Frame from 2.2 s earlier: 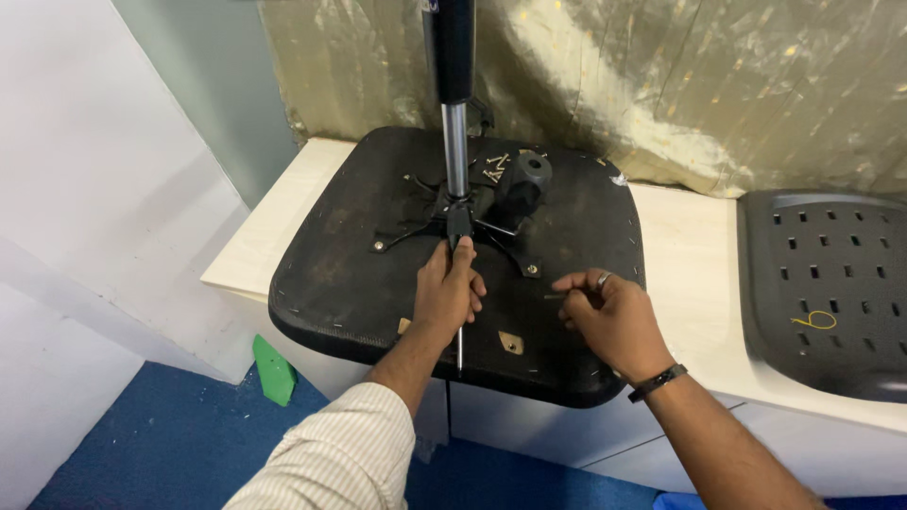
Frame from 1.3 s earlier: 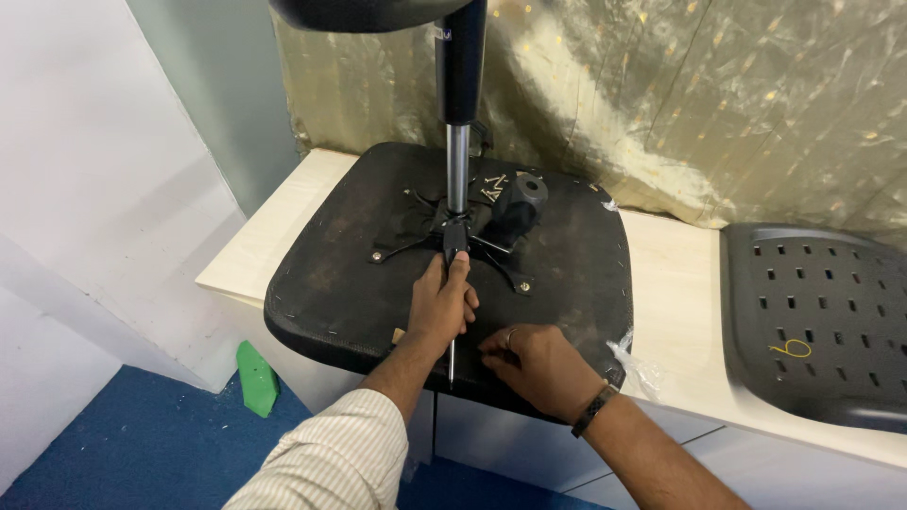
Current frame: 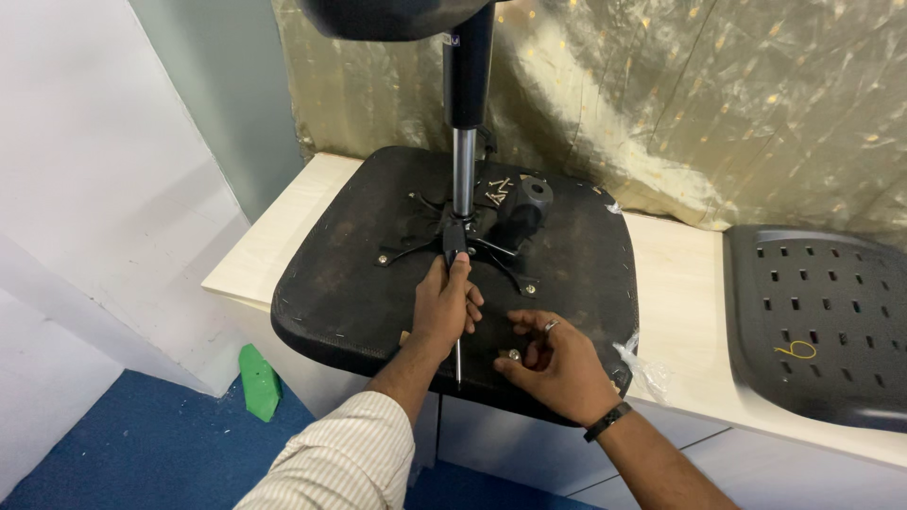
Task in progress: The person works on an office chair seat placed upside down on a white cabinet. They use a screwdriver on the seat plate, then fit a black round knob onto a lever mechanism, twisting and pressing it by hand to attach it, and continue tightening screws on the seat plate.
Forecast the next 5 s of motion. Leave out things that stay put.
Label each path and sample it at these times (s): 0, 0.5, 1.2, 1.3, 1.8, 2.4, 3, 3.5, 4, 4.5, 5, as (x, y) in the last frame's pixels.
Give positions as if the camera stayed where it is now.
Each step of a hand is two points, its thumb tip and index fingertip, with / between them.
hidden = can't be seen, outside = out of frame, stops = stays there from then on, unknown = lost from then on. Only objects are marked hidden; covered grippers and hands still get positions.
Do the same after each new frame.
black-handled screwdriver: (458, 289) (458, 294) (566, 239) (569, 239) (551, 259) (538, 267) (534, 269) (530, 270) (544, 273) (528, 270) (538, 274)
left hand: (463, 256)/(473, 272) (464, 264)/(468, 278) (560, 297)/(553, 263) (544, 316)/(546, 299) (526, 339)/(530, 328) (520, 338)/(522, 328) (521, 336)/(530, 330) (523, 322)/(535, 317) (537, 295)/(531, 294) (528, 306)/(519, 264) (542, 305)/(544, 275)
right hand: (506, 367)/(516, 327) (519, 328)/(523, 316) (571, 201)/(571, 188) (575, 203)/(579, 189) (560, 239)/(569, 205) (550, 245)/(556, 206) (527, 263)/(548, 195) (542, 249)/(534, 192) (515, 267)/(549, 233) (521, 276)/(547, 222) (533, 273)/(523, 224)

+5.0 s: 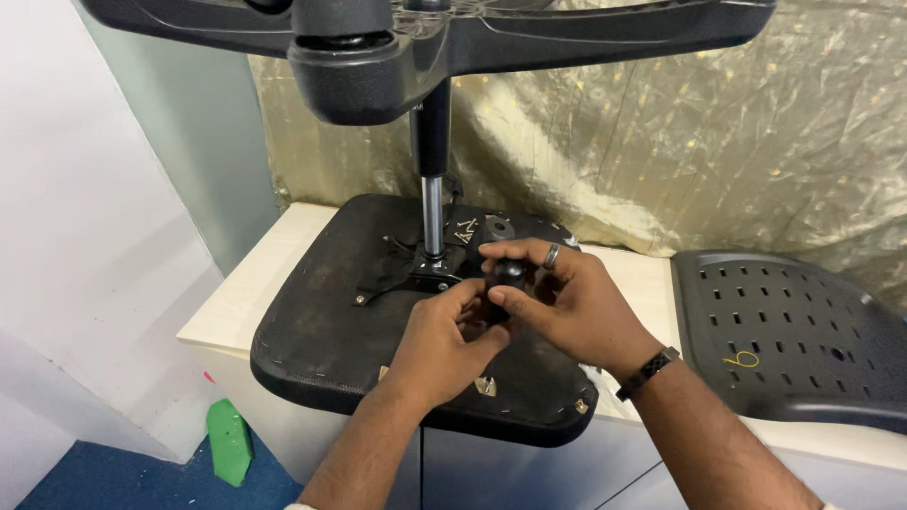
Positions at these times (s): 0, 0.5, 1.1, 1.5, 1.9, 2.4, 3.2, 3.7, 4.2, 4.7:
black-handled screwdriver: (500, 300) (501, 299) (509, 300) (519, 302) (512, 310) (492, 301) (505, 305) (509, 308) (508, 316) (523, 309)
left hand: (506, 328)/(506, 301) (506, 331)/(503, 311) (507, 324)/(506, 288) (508, 330)/(511, 299) (518, 333)/(505, 299) (510, 326)/(497, 283) (520, 323)/(513, 285) (522, 329)/(508, 286) (528, 333)/(506, 282) (523, 329)/(512, 302)
right hand: (495, 299)/(484, 257) (496, 297)/(500, 261) (513, 278)/(517, 244) (502, 288)/(514, 262) (495, 289)/(528, 278) (489, 298)/(504, 263) (509, 298)/(514, 264) (509, 298)/(513, 262) (506, 296)/(520, 262) (499, 298)/(511, 256)

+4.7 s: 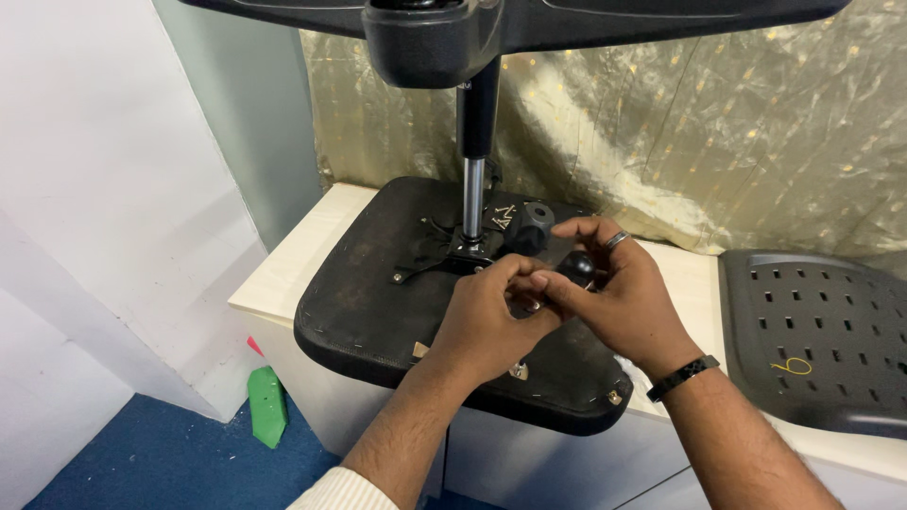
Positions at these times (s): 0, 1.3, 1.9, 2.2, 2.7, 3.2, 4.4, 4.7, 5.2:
left hand: (562, 313)/(552, 285) (560, 315)/(549, 273) (571, 321)/(553, 273) (566, 324)/(552, 297) (564, 325)/(548, 292) (569, 321)/(553, 281) (578, 324)/(564, 281) (575, 320)/(571, 282) (573, 322)/(564, 288)
right hand: (539, 280)/(554, 239) (545, 280)/(567, 249) (559, 284)/(559, 259) (576, 291)/(567, 258) (562, 293)/(563, 257) (554, 302)/(565, 253) (566, 295)/(567, 262) (587, 297)/(575, 246) (565, 296)/(580, 253)

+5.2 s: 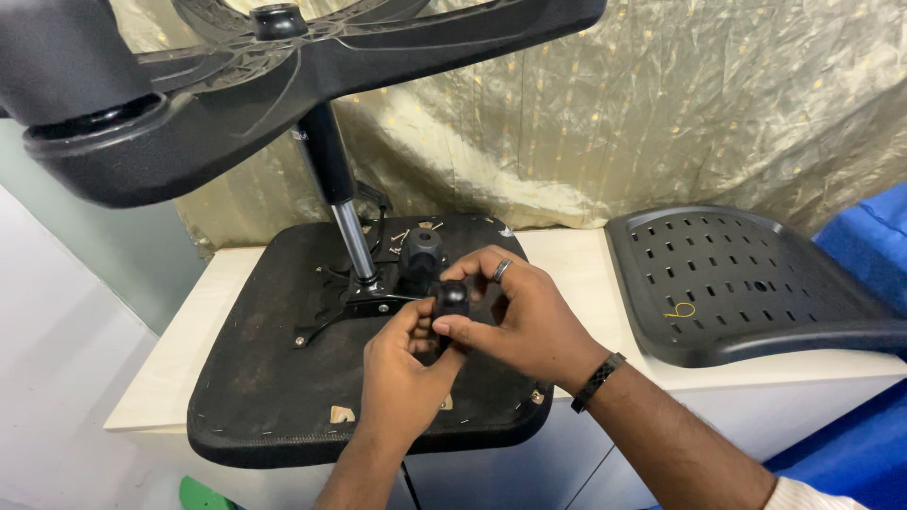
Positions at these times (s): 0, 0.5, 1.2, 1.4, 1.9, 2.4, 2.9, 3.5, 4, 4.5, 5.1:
black-handled screwdriver: (448, 320) (442, 313) (429, 304) (425, 303) (433, 312) (422, 310) (417, 312) (418, 325) (415, 326) (422, 321) (427, 317)
small metal screw: hidden (440, 399) (431, 397) (427, 400) (423, 401) (413, 402) (411, 406) (421, 407) (418, 407) (427, 406) (419, 407)
left hand: (467, 341)/(452, 310) (458, 333)/(440, 296) (443, 330)/(425, 292) (444, 325)/(417, 278) (437, 329)/(441, 310) (435, 335)/(436, 317) (435, 338)/(431, 318) (444, 339)/(424, 307) (441, 336)/(411, 298) (444, 338)/(423, 301) (443, 336)/(427, 306)
right hand: (442, 325)/(447, 278) (448, 314)/(429, 264) (423, 307)/(423, 260) (425, 304)/(413, 262) (429, 295)/(406, 266) (431, 292)/(406, 274) (417, 306)/(403, 275) (409, 316)/(399, 279) (405, 317)/(396, 277) (419, 315)/(413, 278) (411, 311)/(409, 276)

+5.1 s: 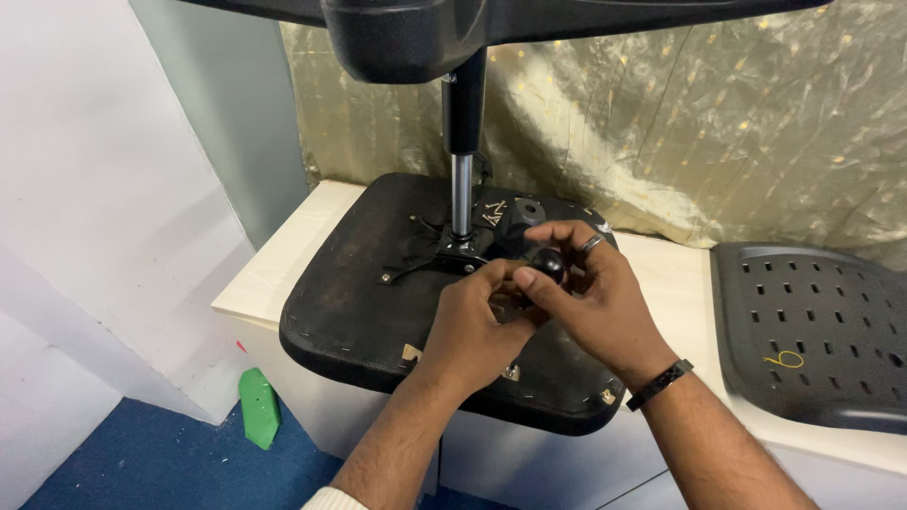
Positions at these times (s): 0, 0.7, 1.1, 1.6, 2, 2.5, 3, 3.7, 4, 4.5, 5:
left hand: (548, 311)/(535, 278) (547, 318)/(529, 271) (550, 319)/(531, 278) (537, 308)/(527, 275) (534, 300)/(523, 270) (534, 298)/(528, 270) (541, 300)/(537, 271) (556, 313)/(535, 275) (544, 301)/(533, 263) (549, 300)/(536, 263) (554, 303)/(538, 274)
right hand: (525, 277)/(529, 243) (530, 284)/(531, 254) (522, 292)/(533, 257) (523, 301)/(518, 248) (530, 295)/(523, 253) (531, 291)/(530, 251) (534, 288)/(536, 260) (525, 291)/(548, 265) (536, 295)/(536, 255) (546, 289)/(547, 256) (543, 299)/(550, 255)

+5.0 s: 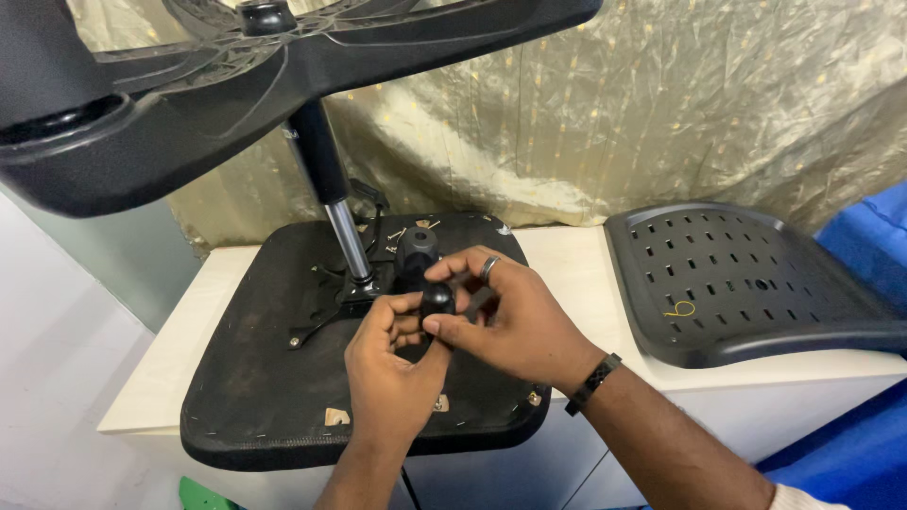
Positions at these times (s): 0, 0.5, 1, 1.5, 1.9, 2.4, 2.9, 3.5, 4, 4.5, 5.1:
black-handled screwdriver: (437, 316) (439, 319) (440, 319) (447, 322) (446, 322) stops
left hand: (453, 324)/(430, 300) (451, 332)/(432, 300) (457, 335)/(431, 298) (465, 334)/(438, 301) (464, 339)/(436, 300) (459, 337)/(431, 301) (457, 341)/(437, 309) (463, 346)/(438, 315) (459, 350)/(447, 321) (456, 350)/(445, 315) (460, 351)/(440, 320)
right hand: (435, 327)/(434, 280) (438, 320)/(428, 288) (441, 325)/(430, 287) (437, 324)/(431, 296) (440, 323)/(428, 295) (434, 332)/(428, 291) (446, 334)/(428, 294) (430, 338)/(435, 305) (437, 336)/(432, 295) (439, 337)/(436, 306) (425, 330)/(452, 301)

